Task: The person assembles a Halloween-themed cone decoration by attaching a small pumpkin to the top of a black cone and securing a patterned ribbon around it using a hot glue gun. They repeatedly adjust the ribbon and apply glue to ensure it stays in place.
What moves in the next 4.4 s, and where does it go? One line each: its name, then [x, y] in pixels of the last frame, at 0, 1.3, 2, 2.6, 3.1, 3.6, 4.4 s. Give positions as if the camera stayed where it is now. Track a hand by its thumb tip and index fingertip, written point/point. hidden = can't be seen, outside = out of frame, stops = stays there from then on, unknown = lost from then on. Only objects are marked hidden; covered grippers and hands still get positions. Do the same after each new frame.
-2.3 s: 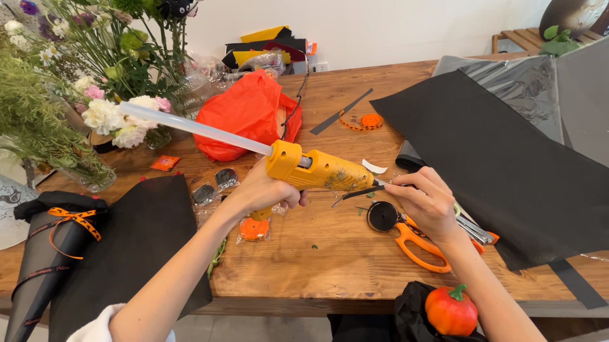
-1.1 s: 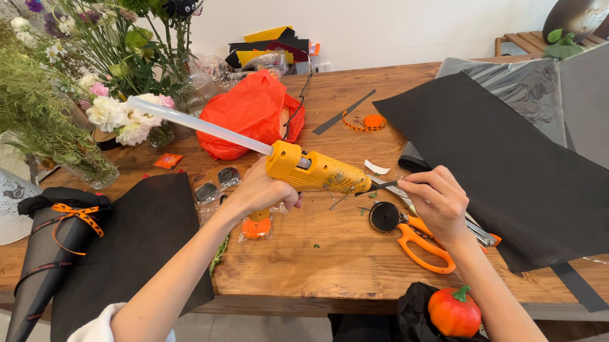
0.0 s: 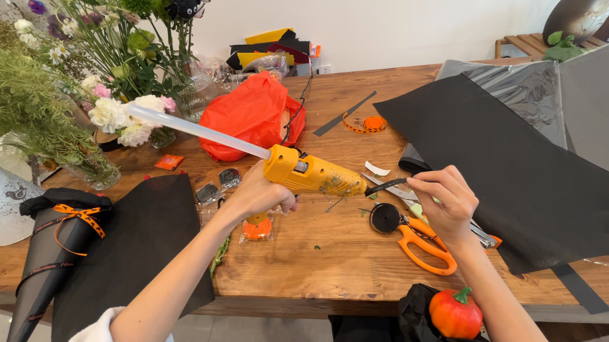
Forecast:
yellow hot glue gun: [308, 175] [307, 186] [332, 189] stops
black ribbon with orange dots: [392, 182] [446, 154] [443, 155] [449, 147] [550, 283] outside [389, 341]
black paper cone with pumpkin top: [444, 323] [444, 323] [444, 323] [425, 340] [383, 318] [380, 336] outside
left hand: [292, 211]/[302, 200] [321, 176]/[328, 186] [346, 203]/[332, 218] outside/[386, 296] [414, 340]/[350, 299] outside/[348, 308] outside
right hand: [411, 176]/[409, 184] [453, 160]/[457, 158] [448, 158]/[453, 157] [461, 157]/[463, 160] [604, 323]/[601, 318] outside outside

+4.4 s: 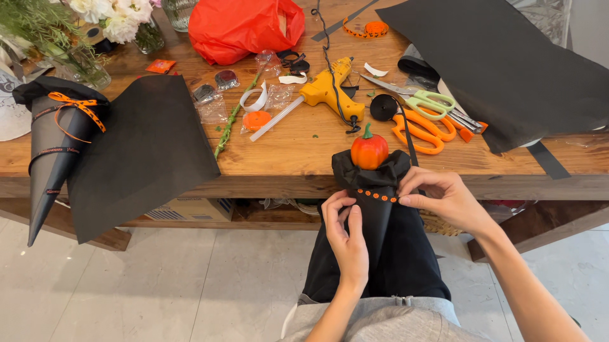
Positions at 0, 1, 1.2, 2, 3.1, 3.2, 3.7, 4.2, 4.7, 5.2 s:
left hand: [353, 208]/[356, 203] [372, 193]/[352, 200] [371, 192]/[351, 200] [356, 189]/[343, 193] [364, 194]/[339, 186] [375, 193]/[339, 183] [377, 190]/[337, 179] [350, 200]/[343, 197] [349, 196]/[353, 195] [336, 194]/[343, 197]
right hand: [401, 201]/[401, 203] [402, 189]/[401, 186] [401, 189]/[402, 184] [395, 186]/[399, 183] [393, 184]/[394, 185] [393, 185]/[394, 185] [385, 191]/[397, 186] [389, 187]/[405, 191] [384, 191]/[402, 195] [386, 187]/[406, 190]

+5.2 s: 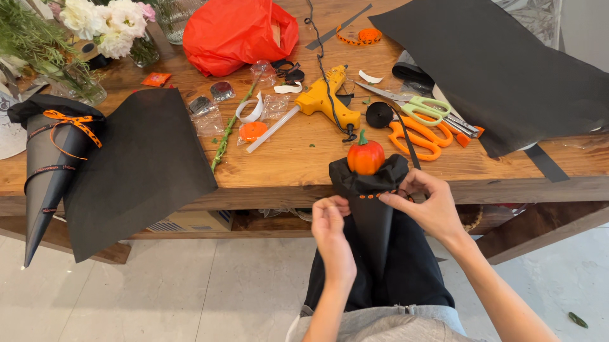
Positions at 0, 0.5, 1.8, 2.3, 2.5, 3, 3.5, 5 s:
black ribbon with orange dots: [373, 196] [369, 192] [389, 171] [391, 171] [384, 170] [472, 157] [595, 138] [506, 85]
black paper cone with pumpkin top: [370, 198] [368, 197] [366, 181] [374, 171] [376, 168] [506, 168] outside [510, 115]
left hand: [332, 204]/[340, 207] [134, 206]/[125, 228] [377, 176]/[357, 149] [388, 172]/[359, 143] [401, 169]/[360, 147] [526, 212]/[482, 150] outside/[599, 169] [487, 95]/[480, 112]
right hand: [382, 196]/[402, 198] [376, 192]/[394, 193] [436, 177]/[432, 186] [432, 157]/[435, 136] [433, 209]/[435, 172] [520, 204]/[515, 156] outside [516, 124]/[479, 113]

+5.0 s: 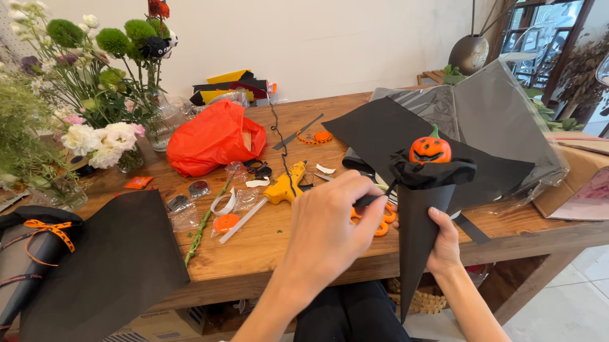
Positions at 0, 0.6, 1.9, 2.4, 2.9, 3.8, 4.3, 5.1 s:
black ribbon with orange dots: [385, 194] [403, 210] [370, 244] [350, 232] [360, 231] [354, 236] [357, 246] [356, 239]
black paper cone with pumpkin top: [424, 201] [413, 203] [365, 241] [359, 235] [364, 233] [361, 235] [359, 244] [359, 247]
left hand: [376, 200]/[375, 211] [440, 242]/[434, 245] [356, 241]/[342, 214] [360, 240]/[331, 210] [350, 239]/[341, 224] [355, 239]/[335, 235] [350, 243]/[333, 216] [335, 238]/[330, 224]
right hand: [429, 208]/[404, 201] [414, 226]/[407, 226] [390, 230]/[360, 225] [387, 231]/[357, 225] [388, 229]/[358, 217] [379, 234]/[357, 227] [357, 244]/[374, 211] [370, 238]/[357, 223]

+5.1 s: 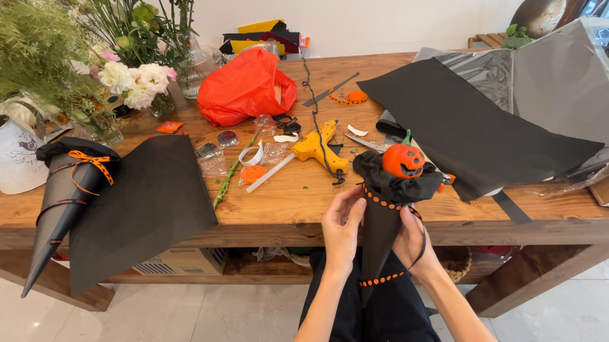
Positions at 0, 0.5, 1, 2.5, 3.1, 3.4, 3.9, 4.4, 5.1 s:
black ribbon with orange dots: [385, 203] [384, 207] [384, 208] [390, 208] [394, 202] [398, 203] [394, 201] [387, 202] [379, 214]
black paper cone with pumpkin top: [388, 211] [386, 211] [386, 213] [395, 208] [397, 205] [396, 205] [392, 204] [388, 202] [375, 204]
left hand: [364, 199]/[361, 185] [368, 191]/[362, 183] [369, 195]/[361, 185] [388, 215]/[372, 191] [414, 228]/[371, 185] [404, 220]/[381, 196] [395, 217]/[381, 196] [386, 218]/[388, 202] [381, 224]/[363, 207]
right hand: [401, 204]/[388, 188] [406, 202]/[376, 196] [404, 205]/[376, 200] [411, 214]/[382, 191] [425, 205]/[382, 189] [424, 204]/[387, 189] [427, 201]/[383, 188] [407, 204]/[381, 190] [383, 221]/[380, 196]

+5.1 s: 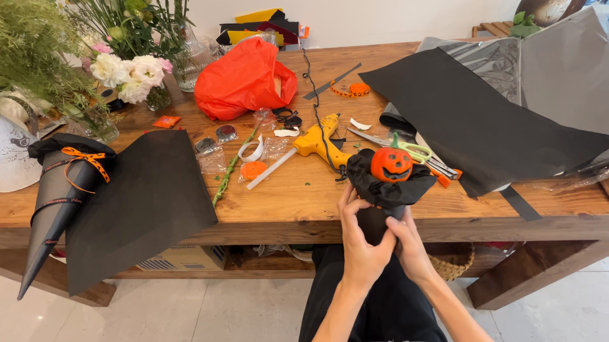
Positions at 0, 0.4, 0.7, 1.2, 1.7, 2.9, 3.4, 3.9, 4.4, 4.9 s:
black ribbon with orange dots: [388, 212] [383, 220] [372, 214] [376, 214] [399, 267] [378, 228] [349, 241] [325, 238] [280, 153] [306, 200]
black paper cone with pumpkin top: [383, 201] [369, 201] [367, 205] [376, 210] [378, 217] [375, 228] [345, 241] [330, 238] [286, 143] [304, 203]
left hand: [390, 223]/[371, 205] [385, 216]/[355, 204] [379, 220]/[354, 207] [392, 224]/[355, 208] [389, 221]/[358, 186] [366, 223]/[329, 197] [347, 249]/[304, 201] [344, 238]/[297, 205] [319, 144]/[231, 99] [317, 198]/[267, 173]
right hand: [390, 219]/[386, 193] [375, 234]/[409, 210] [387, 226]/[381, 225] [398, 214]/[404, 221] [399, 219]/[402, 222] [393, 225]/[396, 226] [356, 238]/[363, 238] [349, 237]/[352, 237] [368, 233]/[366, 206] [419, 180]/[407, 157]

